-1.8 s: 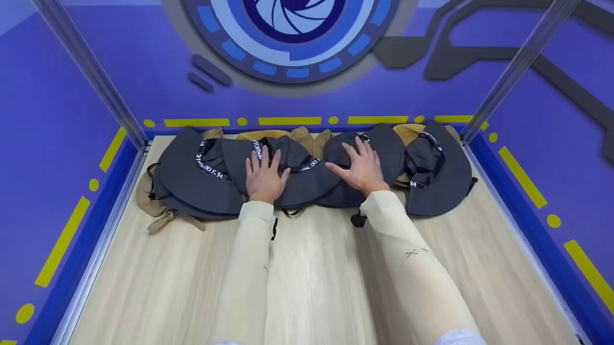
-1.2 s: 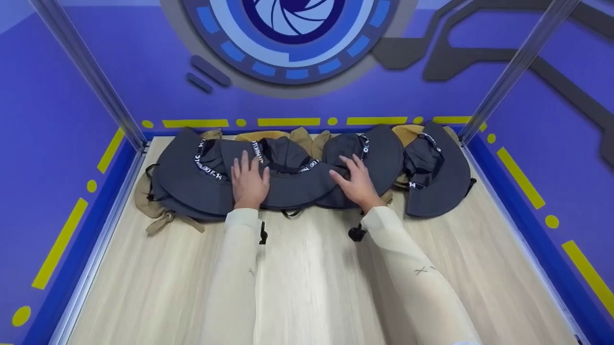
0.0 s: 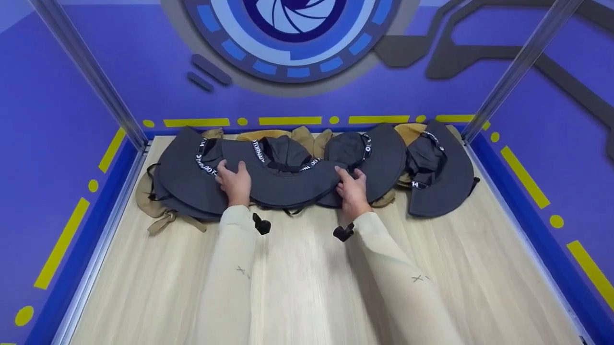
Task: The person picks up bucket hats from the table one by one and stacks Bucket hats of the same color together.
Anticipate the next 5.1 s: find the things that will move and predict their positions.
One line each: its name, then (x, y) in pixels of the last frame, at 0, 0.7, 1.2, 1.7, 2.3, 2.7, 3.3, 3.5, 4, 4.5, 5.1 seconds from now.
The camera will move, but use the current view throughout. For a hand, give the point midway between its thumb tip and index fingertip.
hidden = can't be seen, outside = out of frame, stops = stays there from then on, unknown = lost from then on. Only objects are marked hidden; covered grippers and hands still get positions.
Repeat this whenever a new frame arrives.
dark gray bucket hat: (283, 175) (282, 171) (299, 169) (307, 175) (300, 182) (287, 177) (272, 206) (271, 222) (268, 245) (265, 252) (265, 251)
left hand: (238, 165) (237, 168) (242, 175) (245, 166) (233, 168) (217, 166) (205, 197) (205, 209) (210, 229) (206, 238) (207, 239)
right hand: (349, 172) (332, 166) (351, 160) (365, 162) (358, 172) (349, 172) (332, 201) (329, 212) (329, 230) (326, 235) (326, 235)

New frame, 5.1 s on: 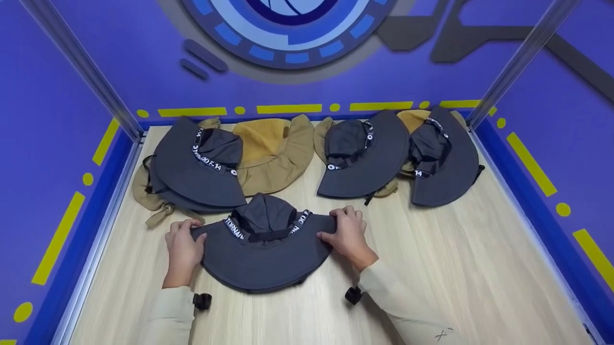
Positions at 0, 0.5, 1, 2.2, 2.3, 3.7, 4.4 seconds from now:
dark gray bucket hat: (366, 154) (366, 154) (366, 154) (364, 156) (364, 156) (352, 158) (335, 184)
left hand: (207, 232) (272, 227) unknown
right hand: (327, 227) (330, 216) (340, 203) (398, 160) (400, 159) (377, 173) (361, 205)

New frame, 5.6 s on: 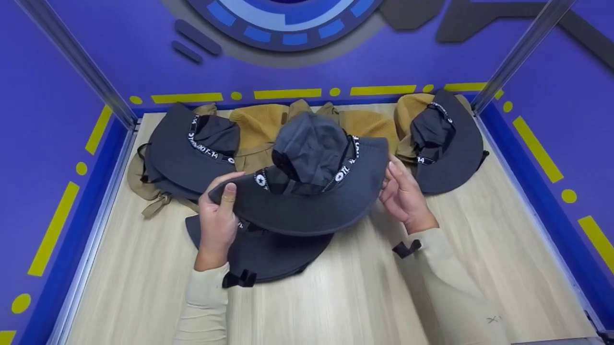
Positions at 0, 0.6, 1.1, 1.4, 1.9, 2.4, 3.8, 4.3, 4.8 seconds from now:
dark gray bucket hat: (307, 184) (281, 183) (265, 214) (264, 224) (261, 223) (256, 224) (259, 232) stops
dark gray bucket hat: (448, 143) (448, 143) (448, 143) (448, 143) (448, 143) (448, 143) (447, 138) (455, 132) (443, 126)
left hand: (244, 180) (211, 175) (202, 200) (204, 210) (210, 214) (243, 211) (299, 239) stops
right hand: (389, 160) (360, 172) (335, 199) (331, 206) (328, 213) (328, 208) (427, 164) (456, 168) (488, 152)

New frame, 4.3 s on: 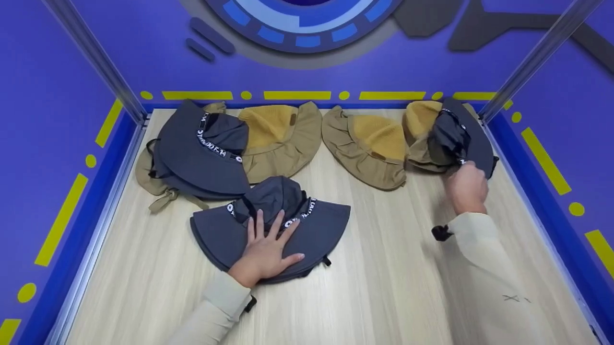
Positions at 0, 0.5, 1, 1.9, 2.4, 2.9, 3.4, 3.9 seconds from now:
dark gray bucket hat: (464, 140) (454, 134) (411, 147) (354, 199) (357, 192) (352, 178) (339, 173) (298, 185)
left hand: (304, 241) (304, 240) (301, 239) (288, 167) (285, 165) (280, 163) (273, 163) (234, 170)
right hand: (464, 176) (498, 161) (464, 180) (417, 213) (421, 188) (418, 180) (404, 175) (362, 186)

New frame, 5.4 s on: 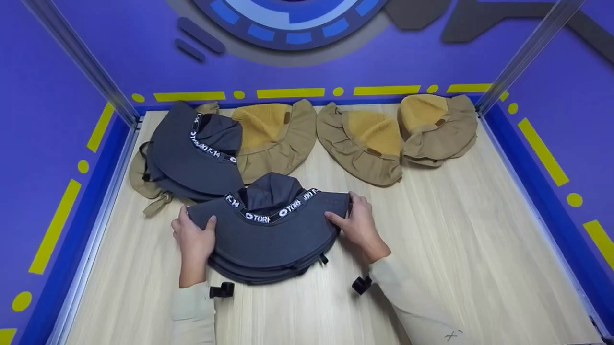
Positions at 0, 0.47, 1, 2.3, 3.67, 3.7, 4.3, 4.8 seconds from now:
pair of stacked dark gray bucket hats: (195, 151) (195, 151) (195, 151) (195, 150) (194, 146) (194, 145) (187, 100) (241, 121)
left hand: (202, 215) (201, 211) (207, 207) (157, 165) (167, 153) (167, 152) (160, 126) (216, 145)
right hand: (342, 205) (329, 197) (273, 234) unknown

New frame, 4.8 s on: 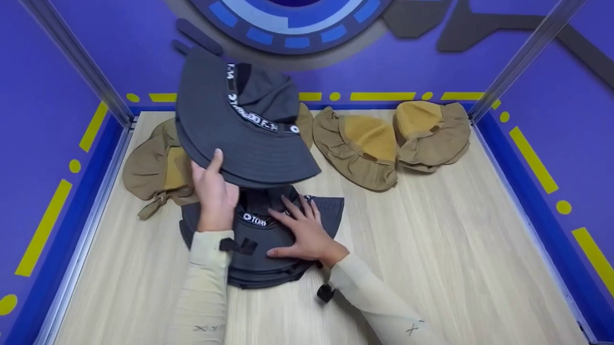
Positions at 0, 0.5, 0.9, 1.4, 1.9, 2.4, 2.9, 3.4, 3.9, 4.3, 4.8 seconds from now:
pair of stacked dark gray bucket hats: (240, 123) (278, 144) (299, 161) (315, 166) (302, 181) (282, 179) (263, 206) (263, 215) (263, 215) (258, 217) (256, 216)
left hand: (212, 147) (254, 177) (279, 196) (253, 203) (224, 171) (210, 177) (199, 201) (190, 211) (281, 227) unknown
right hand: (274, 231) (332, 185) (345, 181) (370, 181) (366, 186) (347, 182) (334, 197) (336, 201) (288, 223) (281, 225) (284, 218)

